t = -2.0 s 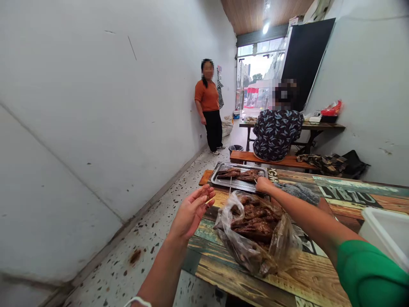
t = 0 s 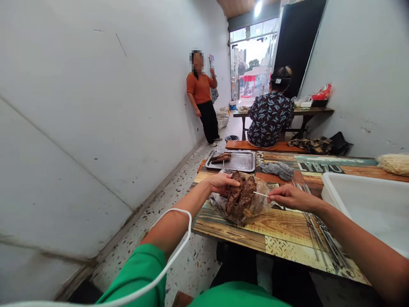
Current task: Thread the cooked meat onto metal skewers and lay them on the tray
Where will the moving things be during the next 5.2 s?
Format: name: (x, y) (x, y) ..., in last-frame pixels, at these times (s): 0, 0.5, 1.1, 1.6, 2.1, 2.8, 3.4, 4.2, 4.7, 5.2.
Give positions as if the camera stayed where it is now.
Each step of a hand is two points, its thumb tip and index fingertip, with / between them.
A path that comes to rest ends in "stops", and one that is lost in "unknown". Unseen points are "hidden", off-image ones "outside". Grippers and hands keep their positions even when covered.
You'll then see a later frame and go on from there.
metal skewer: (261, 194) (267, 192) (290, 182) (264, 196) (260, 200) (303, 178) (258, 216) (259, 213) (261, 213) (263, 214)
tapered piece of cooked meat: (246, 193) (251, 190) (275, 174) (253, 187) (248, 183) (233, 184) (237, 180) (239, 175) (239, 175) (243, 177)
long piece of cooked meat: (234, 189) (237, 189) (241, 179) (236, 184) hidden hidden hidden hidden hidden hidden
left hand: (241, 187)/(238, 183) (246, 185)/(245, 181) (240, 171)/(234, 171) (232, 186)/(231, 182) (250, 190)/(249, 181) (237, 178)/(235, 174) (229, 176)/(228, 175) (233, 175)/(230, 174) (233, 175)/(231, 173) (236, 176)/(233, 175)
right hand: (268, 199)/(269, 206) (274, 195)/(276, 205) (297, 188)/(293, 193) (265, 201)/(263, 203) (262, 201)/(260, 208) (305, 174)/(306, 176) (265, 232)/(255, 227) (265, 226)/(255, 223) (268, 227)/(257, 224) (270, 227)/(259, 224)

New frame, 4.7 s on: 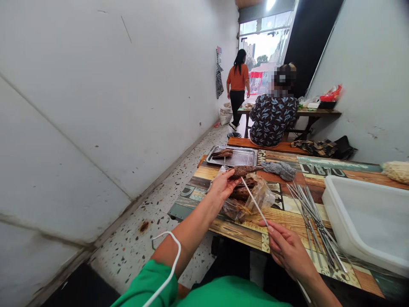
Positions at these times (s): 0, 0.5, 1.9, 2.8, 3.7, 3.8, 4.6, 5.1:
metal skewer: (260, 211) (262, 213) (264, 214) (263, 210) (282, 207) (282, 210) (268, 217) (267, 219)
tapered piece of cooked meat: (243, 171) (245, 174) (248, 175) (252, 180) (277, 195) (276, 198) (263, 207) (262, 209)
left hand: (234, 171)/(232, 170) (238, 172)/(235, 172) (240, 174)/(238, 173) (245, 178)/(243, 176) (238, 183)/(237, 182) (235, 183)/(233, 183) (232, 186)/(237, 182) (232, 184)/(232, 183)
right hand: (267, 226)/(255, 222) (269, 226)/(257, 222) (265, 220)/(256, 217) (266, 219)/(259, 221) (285, 214)/(280, 217) (285, 217)/(279, 220) (273, 227)/(267, 231) (273, 227)/(266, 232)

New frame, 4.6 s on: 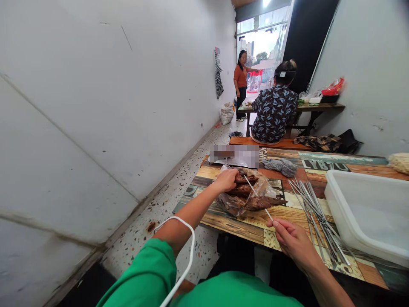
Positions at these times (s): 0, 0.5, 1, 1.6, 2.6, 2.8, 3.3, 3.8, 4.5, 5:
metal skewer: (268, 212) (267, 214) (266, 215) (256, 218) (262, 216) (262, 216) stops
tapered piece of cooked meat: (263, 203) (262, 205) (261, 206) (252, 208) (258, 205) (258, 204) stops
long piece of cooked meat: (239, 178) (237, 179) (234, 177) (230, 173) (238, 171) stops
left hand: (233, 184)/(238, 180) (233, 182)/(233, 181) (229, 181)/(232, 176) (225, 175)/(226, 172) (233, 174)/(232, 169) (233, 174)/(232, 170) (234, 173)/(234, 170) stops
right hand: (272, 222)/(267, 226) (272, 222)/(267, 227) (272, 226)/(267, 231) (261, 227)/(257, 235) (267, 226)/(261, 232) (266, 226)/(261, 231) (266, 226)/(261, 230) (271, 227)/(264, 232) stops

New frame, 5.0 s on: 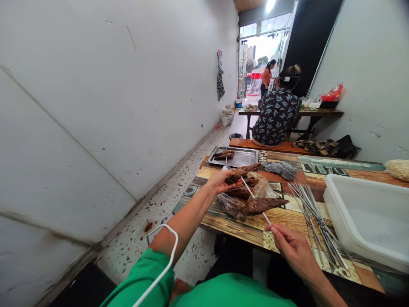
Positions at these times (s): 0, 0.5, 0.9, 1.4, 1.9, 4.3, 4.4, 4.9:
metal skewer: (266, 217) (265, 216) (263, 215) (262, 211) (260, 204) (240, 161) stops
tapered piece of cooked meat: (262, 205) (260, 204) (259, 202) (258, 198) (257, 192) (241, 156) (243, 158) (243, 158)
long piece of cooked meat: (242, 172) (243, 173) (244, 174) (246, 176) (251, 180) (240, 152) (244, 154) (244, 154)
left hand: (234, 174)/(237, 170) (237, 176)/(239, 172) (239, 179)/(242, 174) (242, 180)/(244, 175) (244, 184)/(246, 179) (212, 173)/(211, 169) (214, 173)/(213, 169) (234, 184)/(238, 179)
right hand: (270, 228)/(265, 233) (269, 226)/(263, 230) (266, 223)/(261, 226) (264, 219)/(259, 221) (261, 211)/(257, 216) (244, 152)/(247, 154) (259, 151)/(259, 154) (310, 213)/(306, 218)

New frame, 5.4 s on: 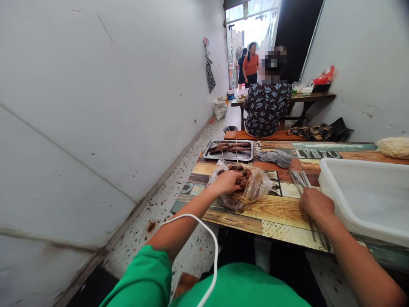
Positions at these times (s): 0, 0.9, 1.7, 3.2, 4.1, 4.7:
metal skewer: hidden (285, 200) (264, 208) stops
piece of cooked meat: (239, 179) (243, 178) (233, 172) (240, 171) (238, 165) (238, 167)
left hand: (240, 189)/(244, 182) (242, 187)/(241, 185) (234, 170)/(232, 164) (230, 165)/(231, 163) (232, 166)/(231, 163) (233, 167)/(234, 164)
right hand: (308, 196)/(302, 198) (287, 206)/(285, 207) (269, 216)/(263, 217) (261, 212)/(256, 211) (263, 212)/(256, 212) (264, 211)/(256, 211)

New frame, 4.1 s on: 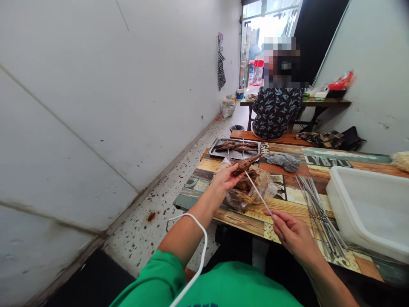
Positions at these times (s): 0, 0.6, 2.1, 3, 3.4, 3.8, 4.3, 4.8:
metal skewer: (268, 209) (268, 209) (272, 208) (272, 209) (272, 208) (269, 201) (260, 182) (279, 187)
piece of cooked meat: (245, 165) (246, 167) (247, 165) (249, 165) (250, 165) (254, 169) (254, 171) (268, 173)
left hand: (239, 165)/(238, 162) (240, 166)/(241, 164) (241, 167)/(241, 163) (244, 167)/(242, 163) (245, 168)/(243, 163) (249, 171)/(248, 166) (251, 171)/(248, 167) (245, 183)/(244, 176)
right hand: (270, 214)/(260, 214) (271, 214)/(260, 213) (276, 215)/(264, 212) (276, 215)/(265, 213) (273, 211)/(263, 210) (268, 204)/(263, 204) (260, 185)/(256, 187) (279, 192)/(274, 192)

